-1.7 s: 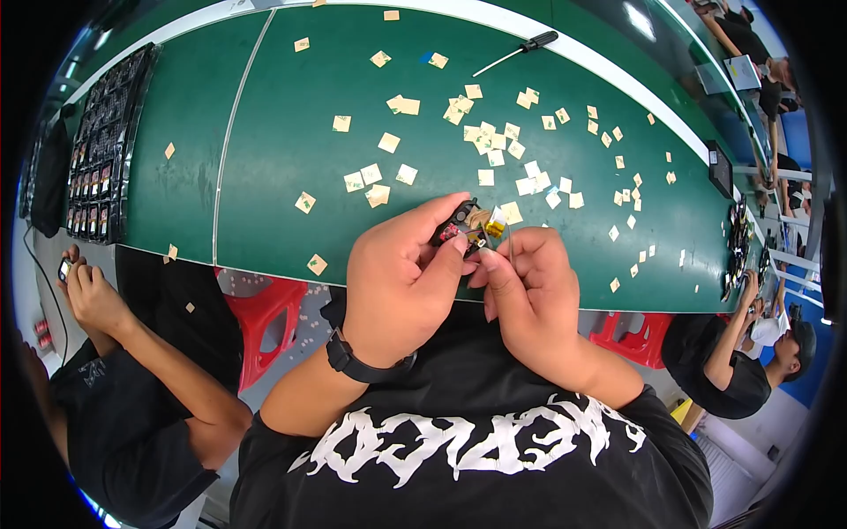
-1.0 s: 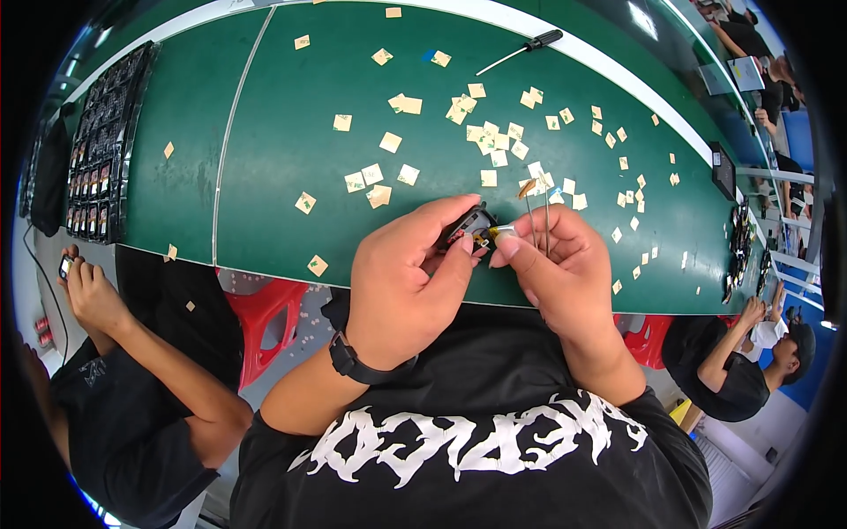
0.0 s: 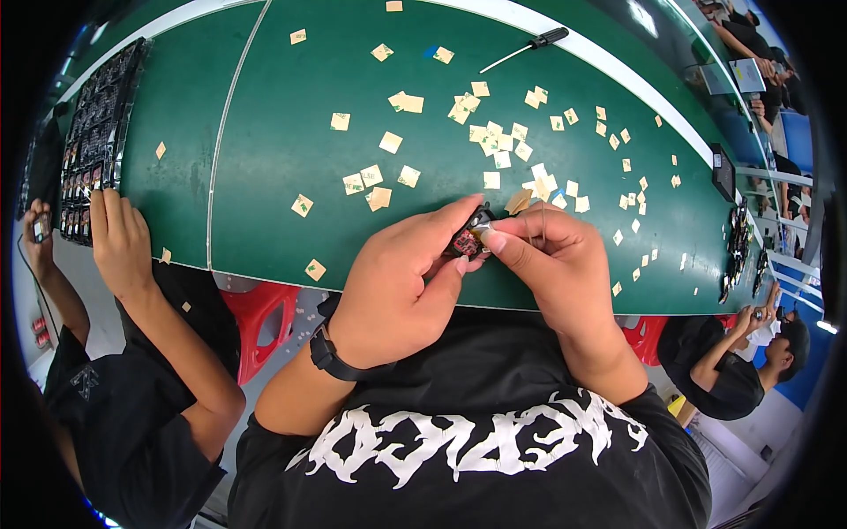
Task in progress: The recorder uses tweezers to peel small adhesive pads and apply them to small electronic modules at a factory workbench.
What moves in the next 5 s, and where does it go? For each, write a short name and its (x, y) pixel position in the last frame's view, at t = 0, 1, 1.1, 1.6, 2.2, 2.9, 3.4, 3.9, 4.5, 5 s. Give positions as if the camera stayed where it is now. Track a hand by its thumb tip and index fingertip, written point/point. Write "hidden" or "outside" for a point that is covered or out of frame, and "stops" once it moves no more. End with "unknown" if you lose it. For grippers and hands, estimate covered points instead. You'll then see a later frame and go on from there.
metal tweezers: (543, 241) (524, 225) (529, 226) (579, 233) hidden hidden hidden hidden hidden hidden
small black electronic module: (470, 238) (487, 240) (498, 247) (552, 253) (577, 250) (166, 171) (177, 163) hidden hidden hidden
left hand: (446, 260)/(474, 201) (466, 267)/(478, 203) (479, 272)/(480, 205) (519, 280)/(523, 212) (558, 269)/(545, 209) (151, 180)/(138, 167) (230, 164)/(199, 140) (331, 176)/(322, 135) (376, 190)/(377, 151) (377, 192)/(374, 163)
right hand: (494, 239)/(493, 230) (491, 232)/(471, 213) (505, 232)/(481, 218) (547, 243)/(534, 229) (684, 253)/(679, 247) (723, 270)/(731, 268) (725, 280)/(728, 281) (721, 272)/(722, 278) (721, 273)/(724, 275) (728, 285)/(729, 285)

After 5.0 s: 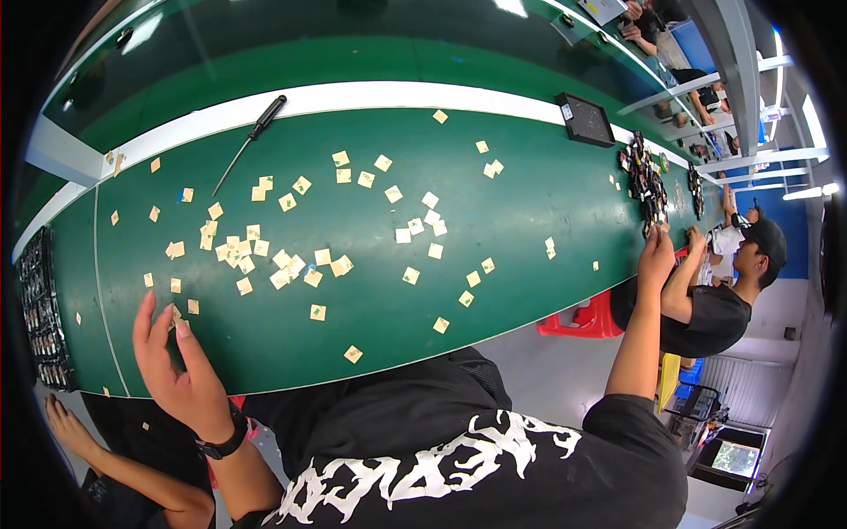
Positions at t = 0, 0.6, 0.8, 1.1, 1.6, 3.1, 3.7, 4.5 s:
metal tweezers: hidden (481, 372) (460, 349) (427, 311) (421, 342) (374, 351) (375, 355) (353, 325)
small black electronic module: hidden (395, 305) (342, 318) (309, 315) (289, 315) (309, 305) (313, 303) (302, 302)
left hand: (177, 328)/(169, 308) (358, 312)/(391, 285) (318, 315)/(345, 297) (302, 313)/(316, 294) (288, 323)/(281, 308) (313, 318)/(298, 305) (316, 321)/(300, 304) (302, 317)/(287, 298)
right hand: (652, 229)/(654, 227) (425, 329)/(416, 317) (391, 343)/(366, 330) (407, 320)/(389, 317) (422, 339)/(392, 365) (349, 322)/(362, 328) (338, 315)/(351, 324) (334, 324)/(342, 325)

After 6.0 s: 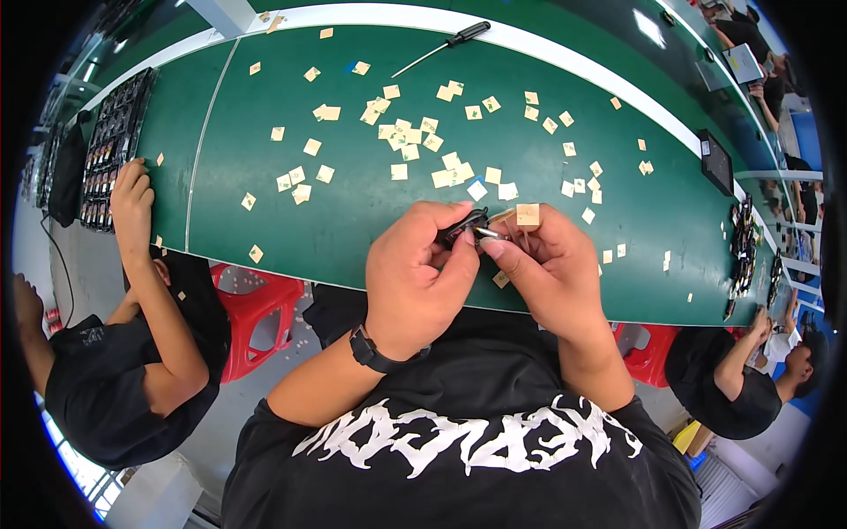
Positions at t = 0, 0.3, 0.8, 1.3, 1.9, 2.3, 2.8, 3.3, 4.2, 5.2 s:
metal tweezers: (525, 243) (523, 241) (536, 227) (525, 213) (666, 232) hidden hidden hidden (589, 335) (511, 295)
small black electronic module: (464, 227) (470, 226) (469, 221) (454, 221) (449, 215) (466, 226) (470, 227) (434, 215) (187, 153) hidden
small black electronic module: hidden hidden hidden hidden hidden hidden hidden hidden (576, 258) (465, 236)
left hand: (464, 238)/(466, 209) (459, 241)/(472, 207) (461, 243)/(470, 205) (458, 243)/(465, 206) (464, 237)/(466, 199) (472, 241)/(477, 209) (454, 251)/(480, 203) (419, 222)/(429, 180) (316, 183)/(321, 153) (465, 252)/(467, 210)
right hand: (492, 241)/(495, 228) (490, 239)/(488, 233) (493, 227)/(494, 224) (479, 223)/(485, 213) (655, 225)/(641, 223) (725, 272)/(734, 270) (736, 270)/(745, 264) (736, 273)/(742, 267) (588, 283)/(586, 282) (497, 260)/(489, 276)

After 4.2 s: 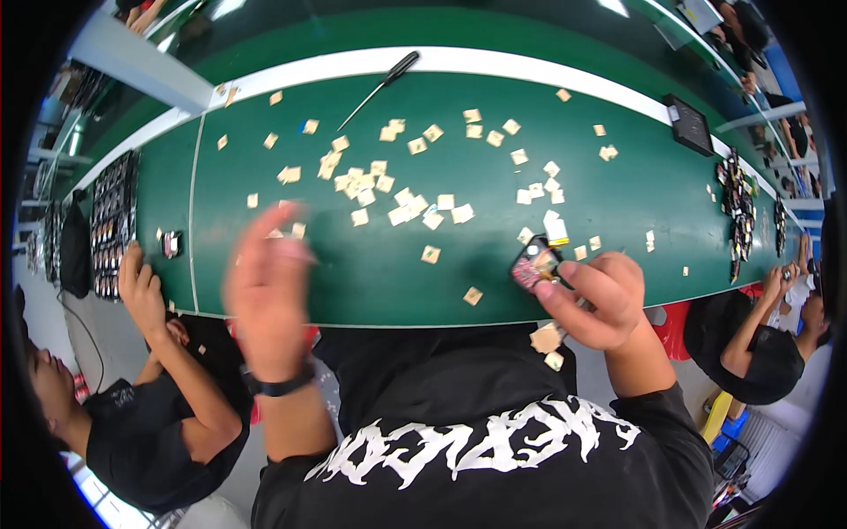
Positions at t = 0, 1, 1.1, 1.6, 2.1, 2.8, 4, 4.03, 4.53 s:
metal tweezers: (562, 337) (477, 312) (474, 312) (476, 288) (472, 290) (503, 254) (487, 233) (486, 233) hidden
small black electronic module: (536, 264) (412, 266) (415, 267) (420, 265) (418, 270) (410, 274) (413, 282) (413, 282) (401, 278)
left hand: (282, 247)/(283, 217) (428, 280)/(423, 240) (431, 282)/(430, 243) (431, 279)/(439, 246) (426, 280)/(436, 242) (423, 278)/(440, 246) (428, 295)/(441, 247) (429, 295)/(442, 246) (430, 281)/(435, 241)
right hand: (557, 284)/(547, 288) (456, 282)/(453, 298) (451, 280)/(449, 296) (456, 283)/(458, 290) (456, 294)/(460, 291) (457, 265)/(457, 254) (442, 272)/(468, 250) (441, 273)/(467, 251) (708, 220)/(711, 222)

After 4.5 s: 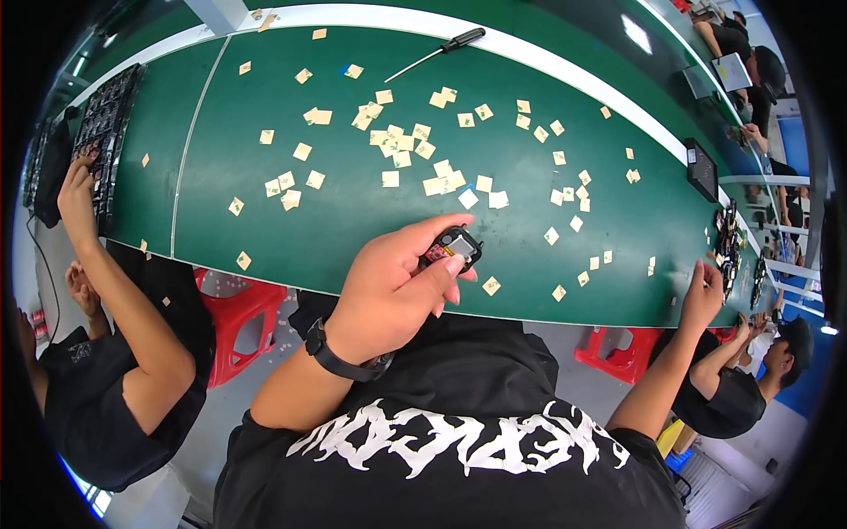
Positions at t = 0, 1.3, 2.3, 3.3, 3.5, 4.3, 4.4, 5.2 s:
metal tweezers: hidden hidden (520, 312) (512, 285) (511, 293) (556, 273) (576, 255) (547, 257)
small black electronic module: (451, 251) (157, 188) hidden hidden hidden hidden hidden hidden
small black electronic module: hidden (656, 259) (477, 242) (481, 245) stops
left hand: (459, 262)/(467, 223) (397, 241)/(397, 196) (476, 252)/(473, 221) (470, 253)/(473, 235) (468, 255)/(471, 238) (469, 243)/(476, 226) (477, 251)/(481, 234) (475, 256)/(478, 235)
right hand: (701, 262)/(702, 265) (648, 276)/(656, 270) (513, 292)/(510, 289) (497, 271)/(497, 274) (495, 275)/(495, 279) (521, 268)/(533, 256) (534, 251)/(545, 229) (507, 259)/(507, 248)

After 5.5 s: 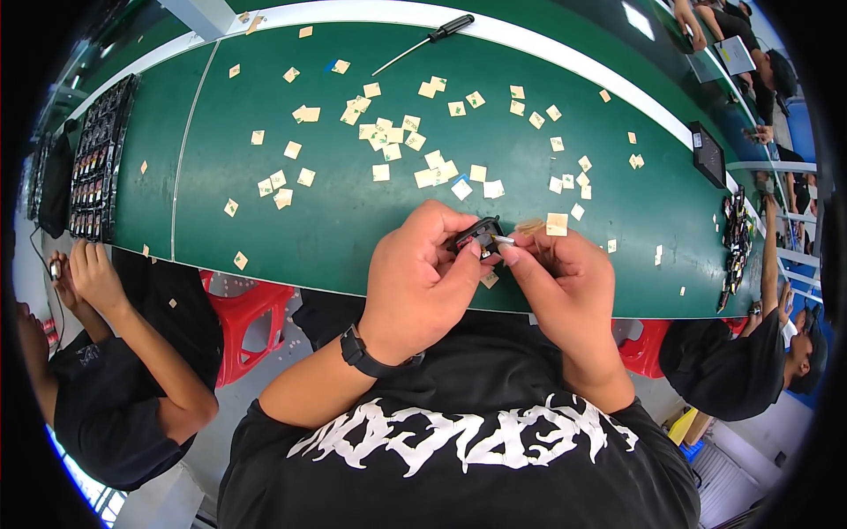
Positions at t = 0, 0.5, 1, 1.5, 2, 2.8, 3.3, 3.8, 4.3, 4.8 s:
metal tweezers: (548, 254) (548, 266) (549, 241) (543, 231) (638, 239) hidden hidden hidden (570, 273) (519, 258)
small black electronic module: (479, 238) (473, 243) (477, 238) (476, 256) (471, 243) (156, 207) (141, 219) (141, 215) hidden hidden
small black electronic module: hidden hidden hidden hidden hidden hidden (741, 200) (604, 256) (470, 239) (473, 241)
left hand: (470, 247)/(474, 226) (469, 255)/(476, 233) (469, 260)/(480, 226) (472, 265)/(481, 238) (467, 244)/(476, 210) (155, 216)/(148, 202) (131, 225)/(117, 211) (518, 261)/(541, 240) (469, 256)/(475, 214) (475, 256)/(474, 218)
right hand: (512, 249)/(515, 244) (505, 258)/(501, 251) (494, 242)/(489, 237) (487, 245)/(511, 239) (621, 235)/(617, 232) (721, 229)/(732, 220) (734, 216)/(736, 212) (623, 284)/(632, 266) (549, 277)/(552, 266) (522, 256)/(511, 264)

